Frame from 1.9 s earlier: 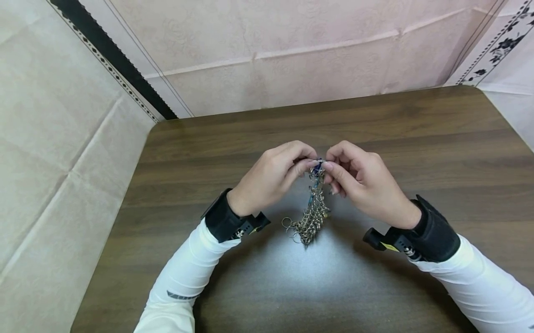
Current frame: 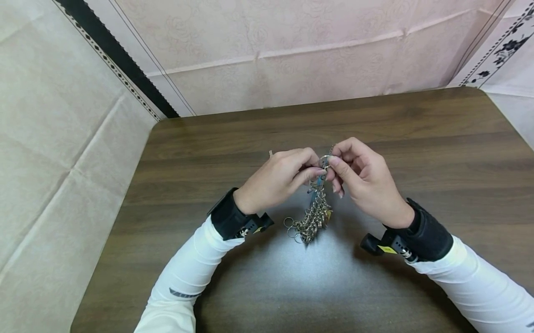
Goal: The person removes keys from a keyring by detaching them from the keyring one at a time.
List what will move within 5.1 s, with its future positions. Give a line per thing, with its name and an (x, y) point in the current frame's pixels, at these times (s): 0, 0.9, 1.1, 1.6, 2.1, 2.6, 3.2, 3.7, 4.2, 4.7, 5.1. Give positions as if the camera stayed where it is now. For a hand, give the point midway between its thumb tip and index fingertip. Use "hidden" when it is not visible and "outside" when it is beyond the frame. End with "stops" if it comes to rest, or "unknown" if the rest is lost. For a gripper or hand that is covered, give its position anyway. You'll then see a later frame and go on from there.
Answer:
large key holder with many metal rings and a blue handle: (318, 200) (319, 199) (319, 199) (320, 199) (320, 199) (321, 199) (320, 199) (320, 200) (317, 197) (314, 193) (311, 190)
key with a blue tag: hidden (312, 164) (306, 160) (304, 170) (302, 183) (304, 188) (296, 195) stops
left hand: (318, 173) (306, 158) (301, 154) (297, 162) (294, 176) (291, 186) (301, 179) (317, 164) (318, 162) (313, 157) (310, 155)

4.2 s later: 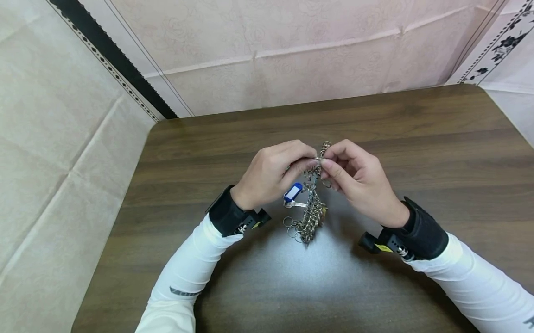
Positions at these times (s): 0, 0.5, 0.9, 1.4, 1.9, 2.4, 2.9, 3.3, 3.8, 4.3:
large key holder with many metal rings and a blue handle: (315, 196) (312, 192) (308, 189) (307, 190) (310, 193) (309, 190) (307, 187) (306, 186) (298, 176) (300, 175)
left hand: (314, 161) (310, 156) (306, 155) (303, 151) (304, 153) (304, 152) (301, 152) (299, 149) (291, 142) (291, 139)
right hand: (322, 164) (322, 161) (319, 165) (312, 168) (309, 173) (311, 171) (314, 167) (311, 172) (302, 187) (300, 198)

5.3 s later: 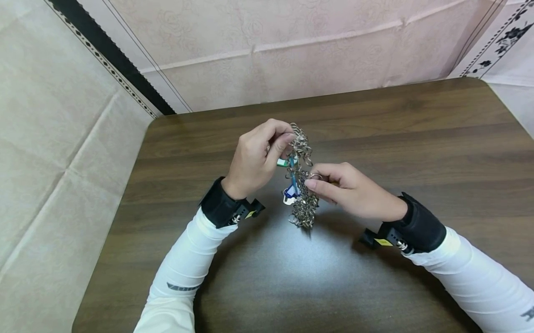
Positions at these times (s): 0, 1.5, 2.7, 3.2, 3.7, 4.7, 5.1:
large key holder with many metal rings and a blue handle: (302, 178) (322, 197) (324, 196) (322, 197) (324, 196) (323, 202) (320, 198)
left hand: (290, 135) (312, 153) (314, 171) (310, 166) (310, 162) stops
right hand: (308, 189) (324, 166) (317, 183) stops

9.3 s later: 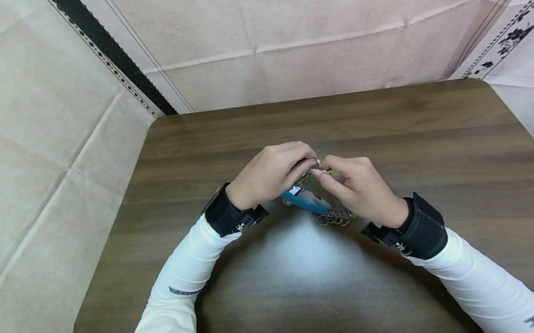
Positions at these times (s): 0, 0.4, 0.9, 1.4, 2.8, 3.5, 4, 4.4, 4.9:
right hand: (317, 178) (322, 177) (316, 179) (324, 178) (321, 173) (321, 178) (325, 175) (328, 173) (327, 171)

